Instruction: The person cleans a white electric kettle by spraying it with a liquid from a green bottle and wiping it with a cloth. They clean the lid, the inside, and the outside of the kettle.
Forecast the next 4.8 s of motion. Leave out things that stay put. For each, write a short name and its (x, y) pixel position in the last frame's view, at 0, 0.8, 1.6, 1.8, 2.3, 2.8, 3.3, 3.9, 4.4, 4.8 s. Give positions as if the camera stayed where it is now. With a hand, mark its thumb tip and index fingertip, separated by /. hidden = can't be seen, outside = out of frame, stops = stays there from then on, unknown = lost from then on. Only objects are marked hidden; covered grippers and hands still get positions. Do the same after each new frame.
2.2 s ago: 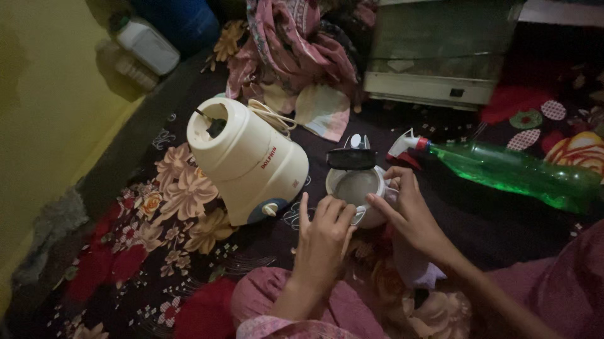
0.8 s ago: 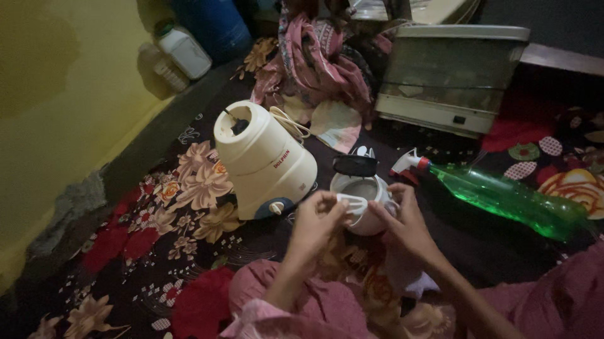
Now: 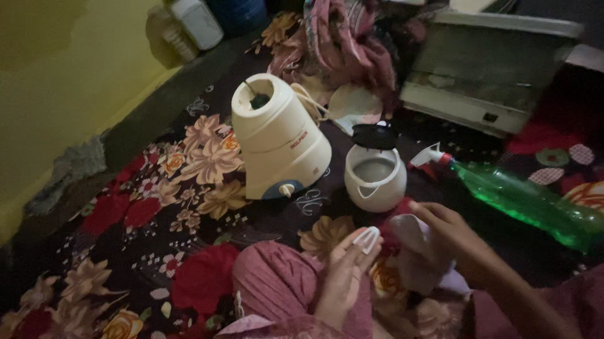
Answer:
small white kettle spout filter: (367, 239) hidden (378, 244) (376, 245) (375, 245) (372, 245) (370, 244) (370, 242) (371, 241) (377, 240)
green spray bottle: (517, 199) (517, 199) (522, 204) (524, 220) (507, 266) (493, 270) (493, 271) (493, 267) (514, 247) (511, 228)
left hand: (360, 240)/(367, 230) (361, 251)/(370, 244) (348, 242)/(375, 233) (344, 242)/(373, 233) (338, 245)/(368, 233) (338, 242)/(370, 231) (335, 244)/(365, 229) (334, 241)/(364, 227) (332, 240)/(366, 227) (328, 234)/(373, 226)
right hand: (414, 209)/(413, 213) (384, 265)/(378, 253) (445, 202)/(458, 162) (447, 200)/(457, 174) (428, 263)/(422, 215) (404, 284)/(392, 232) (396, 291)/(398, 245) (396, 289)/(393, 233) (431, 233)/(430, 184) (438, 195)/(430, 166)

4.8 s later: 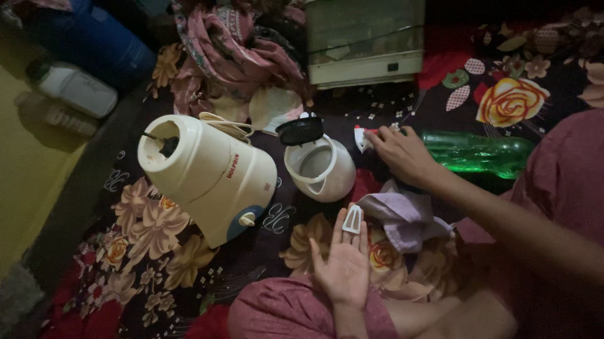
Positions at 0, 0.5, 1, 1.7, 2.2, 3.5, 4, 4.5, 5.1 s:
small white kettle spout filter: (353, 219) (358, 218) (358, 231) (353, 232) (349, 233) (346, 231) (348, 232) (350, 230) (354, 226)
lavender cloth: (401, 216) (412, 219) (407, 204) (392, 215) (373, 223) (370, 241) (369, 246) (378, 248) (387, 243)
left hand: (307, 238)/(344, 209) (311, 235)/(351, 207) (313, 236)/(355, 210) (309, 242)/(349, 218) (308, 243)/(344, 216) (361, 237)/(327, 209) (366, 241)/(325, 208) (366, 237)/(330, 210) (359, 231)/(342, 209)
right hand: (385, 152)/(366, 130) (383, 203)/(379, 191) (373, 233)/(359, 217) (362, 244)/(351, 233) (356, 235)/(344, 223) (352, 222)/(346, 228) (359, 222)/(357, 233) (360, 220)/(357, 219) (362, 209)/(355, 207)

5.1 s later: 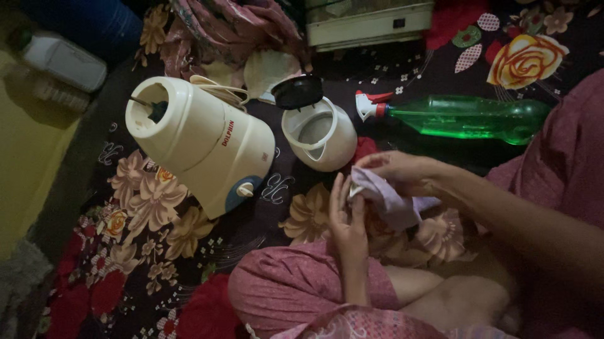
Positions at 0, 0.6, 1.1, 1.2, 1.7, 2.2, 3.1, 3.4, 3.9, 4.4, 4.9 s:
small white kettle spout filter: (354, 189) (331, 198) (334, 196) (335, 196) (339, 195) (342, 202) (344, 197) (343, 199) (349, 195) (349, 179) (349, 172)
lavender cloth: (389, 199) (374, 187) (374, 184) (371, 180) (373, 193) (363, 193) (369, 195) (370, 197) (363, 200) (366, 196) (369, 198)
left hand: (360, 194)/(341, 172) (332, 202)/(331, 195) (341, 205)/(333, 191) (340, 206)/(331, 190) (344, 206)/(329, 186) (338, 204)/(325, 191) (343, 202)/(343, 212) (341, 204)/(344, 214) (345, 205)/(345, 210) (336, 199)/(343, 193) (289, 213)/(314, 183)
right hand: (363, 173)/(356, 171) (358, 165)/(357, 162) (350, 208)/(335, 199) (356, 212)/(338, 200) (364, 182)/(352, 163) (355, 194)/(350, 189) (352, 195)/(355, 196) (353, 194)/(363, 200) (346, 206)/(345, 207) (349, 187)/(356, 192) (352, 177)/(354, 187)

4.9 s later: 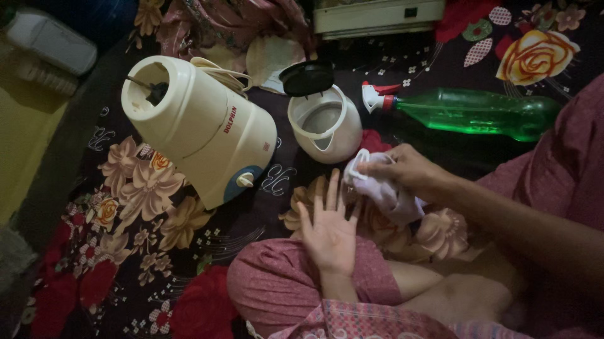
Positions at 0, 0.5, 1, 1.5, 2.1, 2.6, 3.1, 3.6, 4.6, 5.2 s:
small white kettle spout filter: (360, 165) (332, 193) (326, 174) (318, 131) (324, 135) (329, 134) hidden hidden (323, 142) hidden
left hand: (297, 204)/(322, 175) (324, 197)/(325, 185) (323, 187)/(321, 161) (341, 158)/(297, 137) (342, 167)/(302, 140) (351, 159)/(302, 136) (348, 155)/(301, 136) (347, 154)/(300, 136) (331, 156)/(300, 136) (331, 155)/(304, 142)
right hand: (363, 170)/(364, 180) (360, 181)/(364, 158) (348, 189)/(328, 175) (328, 127)/(320, 119) (344, 156)/(334, 134) (352, 170)/(327, 130) (326, 134)/(326, 129) (339, 150)/(324, 132) (355, 161)/(331, 134) (332, 135)/(333, 130)

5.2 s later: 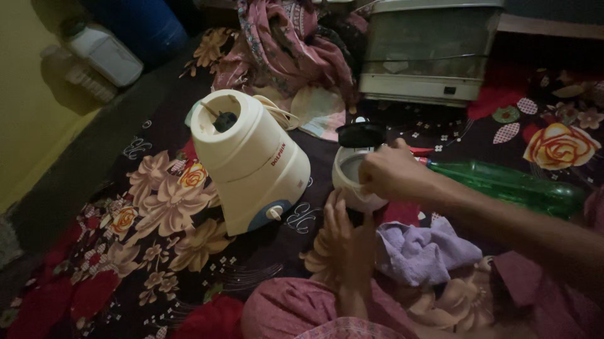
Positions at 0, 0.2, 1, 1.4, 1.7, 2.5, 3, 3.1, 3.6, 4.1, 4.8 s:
white electric kettle: (355, 174) (355, 174) (355, 174) (368, 172) (375, 173) (377, 184) (379, 180) (372, 179) (374, 171) (380, 168) (381, 167)
green spray bottle: (496, 184) (496, 184) (496, 184) (496, 184) (496, 184) (496, 184) (496, 184) (496, 184) (508, 180) (487, 178) (510, 167)
lavender cloth: (425, 250) (425, 250) (425, 236) (495, 222) (493, 197) (457, 170) (459, 195) (460, 199) (482, 203) stops
left hand: (368, 211)/(346, 195) (375, 209)/(342, 192) (374, 216)/(348, 193) (385, 202)/(373, 177) (412, 173)/(389, 151) (405, 143)/(381, 138) (395, 134)/(376, 135) (387, 133)/(369, 135) (386, 128)/(367, 133) (390, 123)/(372, 131) (388, 108)/(383, 130)
right hand: (368, 193)/(369, 188) (364, 195)/(367, 187) (408, 213)/(409, 208) (432, 161)/(420, 158) (443, 163)/(434, 137) (408, 145)/(391, 127) (404, 147)/(392, 133) (401, 150)/(391, 137) (429, 158)/(430, 152) (417, 162)/(415, 148) (457, 139)/(447, 111)

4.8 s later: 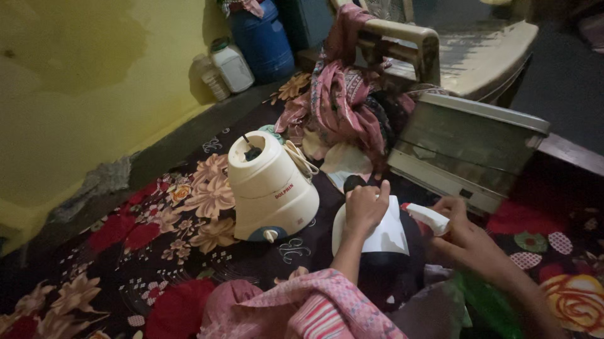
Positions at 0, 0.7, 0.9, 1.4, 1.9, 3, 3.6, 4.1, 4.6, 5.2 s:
white electric kettle: (379, 231) (377, 233) (381, 233) (384, 232) (385, 233) (389, 233) (379, 232) (374, 234) (377, 237) (376, 245)
green spray bottle: (483, 292) (485, 308) (488, 302) (541, 303) (562, 320) (550, 293) stops
lavender cloth: (429, 303) (429, 303) (429, 303) (429, 303) (429, 303) (430, 306) (413, 301) (424, 305) (424, 308) (425, 311)
left hand: (387, 182)/(383, 199) (381, 183)/(380, 199) (385, 185)/(383, 199) (387, 186)/(383, 200) (388, 188)/(384, 201) (391, 189)/(386, 199) (381, 180)/(381, 198) (378, 192)/(381, 204) (382, 197)/(385, 205) (378, 198)/(378, 205)
right hand: (434, 238)/(440, 206) (428, 266)/(422, 231) (435, 258)/(437, 227) (470, 260)/(470, 229) (465, 268)/(466, 239) (436, 243)/(441, 243) (391, 248)/(394, 222) (389, 229)/(382, 201) (399, 248)/(385, 217) (395, 239)/(387, 210)

